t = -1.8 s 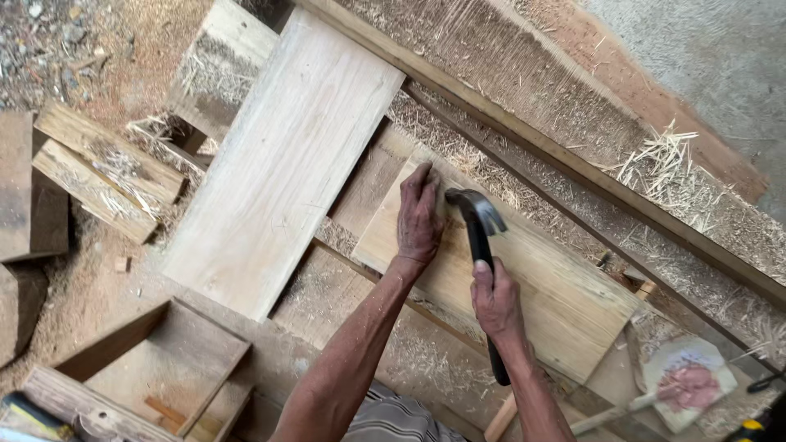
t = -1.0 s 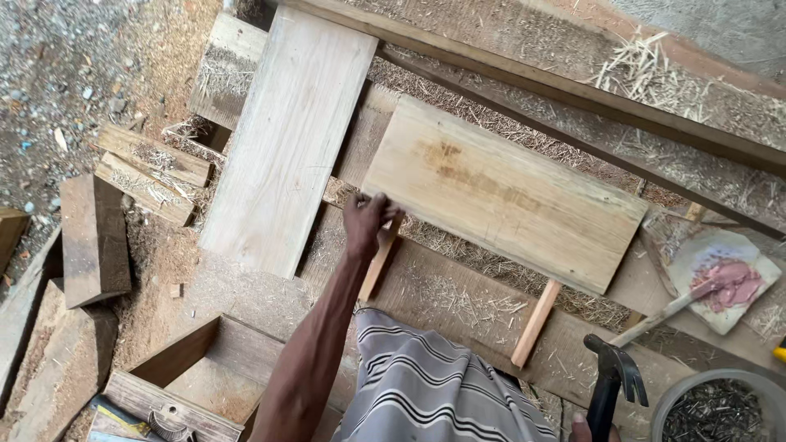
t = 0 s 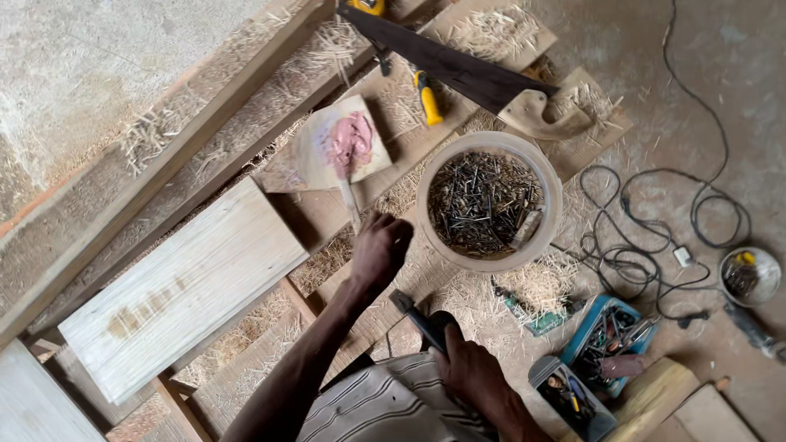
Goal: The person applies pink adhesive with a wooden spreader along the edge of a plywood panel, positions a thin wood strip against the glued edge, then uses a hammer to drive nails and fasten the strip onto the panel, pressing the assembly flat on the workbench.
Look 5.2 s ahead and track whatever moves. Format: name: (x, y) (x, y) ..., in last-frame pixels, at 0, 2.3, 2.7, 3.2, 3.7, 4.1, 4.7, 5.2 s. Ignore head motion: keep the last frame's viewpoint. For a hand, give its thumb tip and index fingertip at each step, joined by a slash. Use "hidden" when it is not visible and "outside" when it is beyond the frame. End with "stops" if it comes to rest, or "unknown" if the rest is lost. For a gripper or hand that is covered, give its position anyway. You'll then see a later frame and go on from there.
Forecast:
black-handled claw hammer: (429, 329) hidden (301, 335) (215, 356) (169, 364) (176, 356) (176, 364) (199, 345)
left hand: (410, 231)/(412, 234) (164, 338)/(166, 334) (162, 342)/(163, 338) (167, 341)/(169, 336) (168, 347)/(164, 339) (173, 344)/(170, 337) (175, 332)/(154, 333) (180, 333)/(153, 331)

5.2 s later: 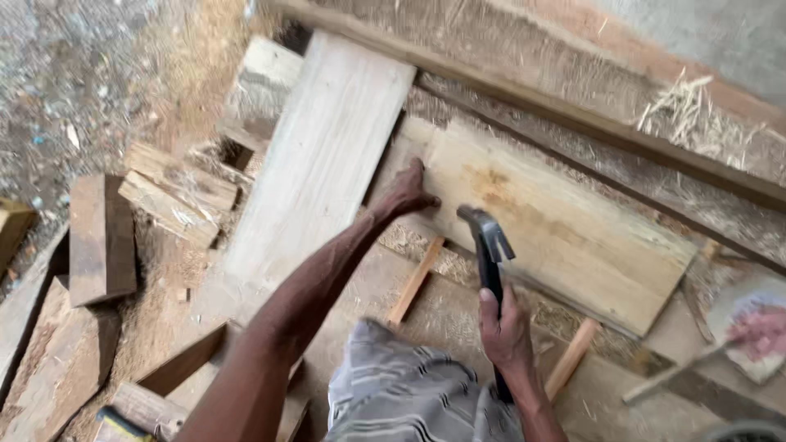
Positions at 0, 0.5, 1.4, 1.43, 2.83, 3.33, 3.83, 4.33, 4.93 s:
black-handled claw hammer: (489, 268) (497, 283) (571, 388) (577, 405) hidden hidden hidden outside outside
pale wooden panel with a rebated edge: (319, 166) (319, 166) (319, 166) (319, 166) (541, 171) (388, 201) (547, 220) (518, 240) (500, 261)
wooden spreader stick: (682, 367) (682, 367) (682, 367) (682, 367) hidden hidden (750, 262) (738, 324) (708, 363)
left hand: (438, 203)/(420, 169) (437, 203)/(423, 178) (375, 176)/(361, 153) (355, 171)/(336, 146) (395, 242)/(387, 234) (346, 235)/(386, 205) (503, 222)/(492, 211) (496, 257)/(502, 241) (479, 286)/(514, 265)
right hand: (484, 297)/(483, 291) (486, 296)/(481, 298) (562, 402)/(579, 402) (568, 413)/(584, 417) unknown

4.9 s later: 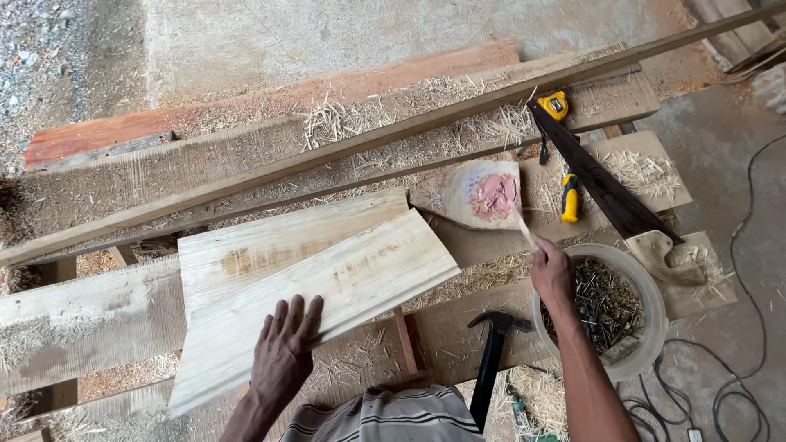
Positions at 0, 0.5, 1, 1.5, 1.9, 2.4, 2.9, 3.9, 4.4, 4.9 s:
pale wooden panel with a rebated edge: (313, 304) (313, 307) (322, 306) (325, 310) (324, 314) (331, 316) stops
wooden spreader stick: (532, 242) (514, 237) (492, 313) (478, 347) (510, 321) (498, 342) (466, 339) (429, 371) (528, 326) (426, 382)
left hand: (311, 337)/(318, 299) (309, 338)/(315, 298) (313, 337)/(322, 298) (321, 342)/(330, 299) (330, 348)/(336, 303) (333, 349)/(340, 304) (327, 348)/(337, 300) (328, 351)/(338, 303) stops
right hand: (537, 253)/(536, 237) (521, 248)/(517, 232) (499, 333)/(494, 306) (481, 372)/(479, 341) (509, 350)/(506, 324) (495, 361)/(495, 334) (452, 365)/(455, 334) (420, 404)/(430, 364) (517, 350)/(515, 321) (424, 410)/(429, 373)

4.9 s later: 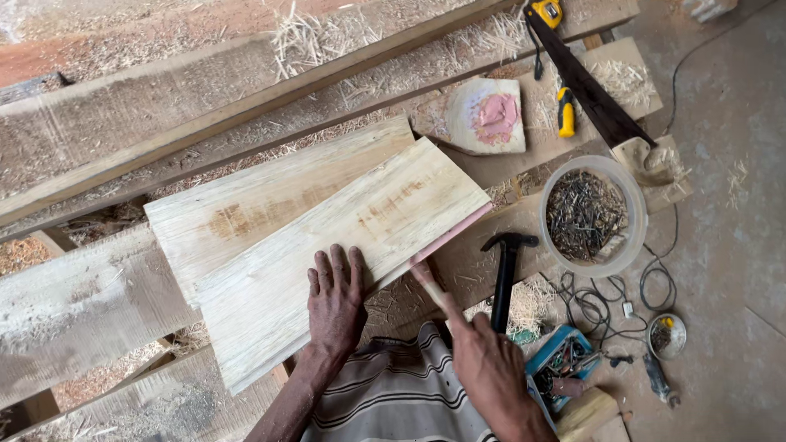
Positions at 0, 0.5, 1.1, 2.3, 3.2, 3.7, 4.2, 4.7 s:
pale wooden panel with a rebated edge: (341, 258) (332, 221) (299, 241) (370, 228) (371, 224) stops
wooden spreader stick: (447, 306) (530, 181) (489, 166) (488, 248) (457, 303) (450, 262) (445, 263) (457, 268)
left hand: (348, 297)/(350, 249) (247, 290)/(238, 264) (210, 312)/(207, 281) (324, 310)/(328, 264) (336, 304)/(334, 259) (335, 301)/(332, 255) stops
right hand: (461, 330)/(457, 296) (536, 190)/(532, 176) (493, 175)/(485, 167) (500, 268)/(497, 244) (464, 305)/(451, 284) (454, 289)/(450, 260) (446, 293)/(446, 264) (465, 291)/(464, 256)

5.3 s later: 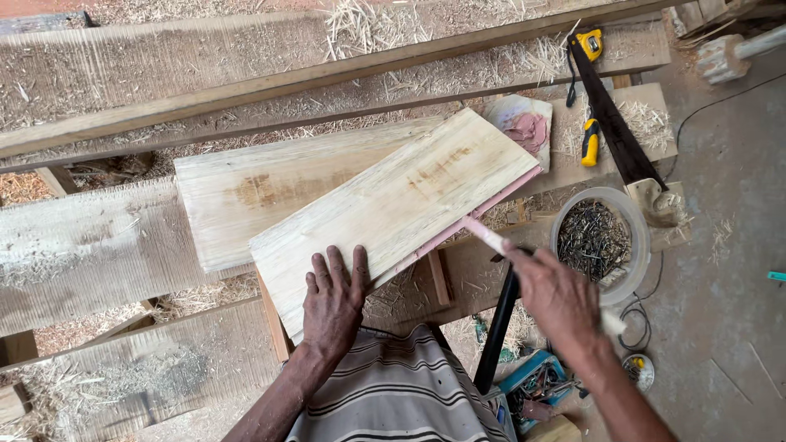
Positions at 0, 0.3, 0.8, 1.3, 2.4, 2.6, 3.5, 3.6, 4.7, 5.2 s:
pale wooden panel with a rebated edge: (393, 219) (393, 217) (383, 184) (365, 188) (436, 208) (435, 208) (436, 213) (437, 213) (441, 183) (437, 162)
wooden spreader stick: (516, 253) (528, 240) (514, 244) (536, 177) (477, 284) (469, 271) (470, 308) (461, 314) (456, 280) (483, 259)
left hand: (346, 290)/(355, 247) (346, 290)/(354, 248) (293, 267)/(300, 236) (259, 279)/(262, 250) (332, 317)/(354, 261) (339, 314)/(359, 259) (354, 305)/(366, 265) (352, 305)/(366, 264) (350, 291)/(376, 249) (365, 290)/(369, 237)
right hand: (524, 272)/(513, 244) (534, 257)/(535, 234) (523, 267)/(516, 239) (540, 189)/(540, 177) (481, 299)/(479, 273) (470, 292)/(473, 266) (478, 326)/(475, 306) (467, 336)/(467, 308) (456, 288)/(451, 269) (497, 271)/(496, 253)

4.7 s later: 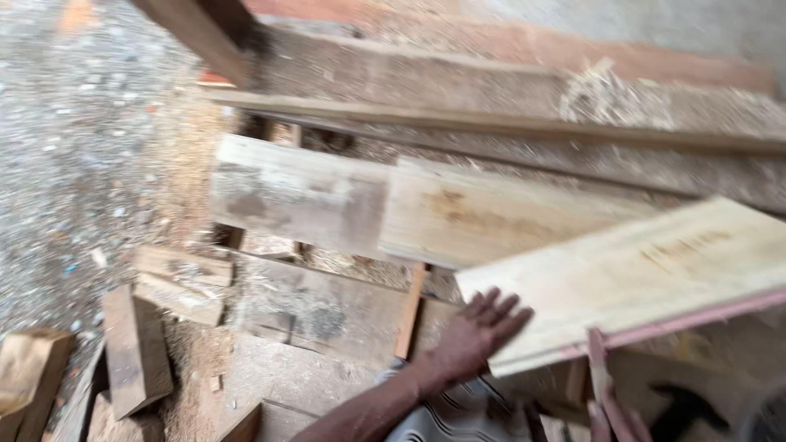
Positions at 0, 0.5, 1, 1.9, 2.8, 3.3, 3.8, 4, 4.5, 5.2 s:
pale wooden panel with a rebated edge: (639, 280) (646, 257) (638, 279) (637, 283) hidden hidden (630, 206) (557, 209) (525, 205) (612, 200)
wooden spreader stick: (603, 387) (655, 384) (631, 413) (732, 407) hidden hidden hidden (762, 302) (727, 283) (676, 319)
left hand: (483, 334)/(531, 309) (499, 342)/(531, 295) (503, 359)/(535, 313) (505, 359)/(539, 320) unknown
right hand: (600, 396)/(601, 372) (671, 409)/(677, 387) outside/(640, 406) (720, 430)/(701, 390) unknown

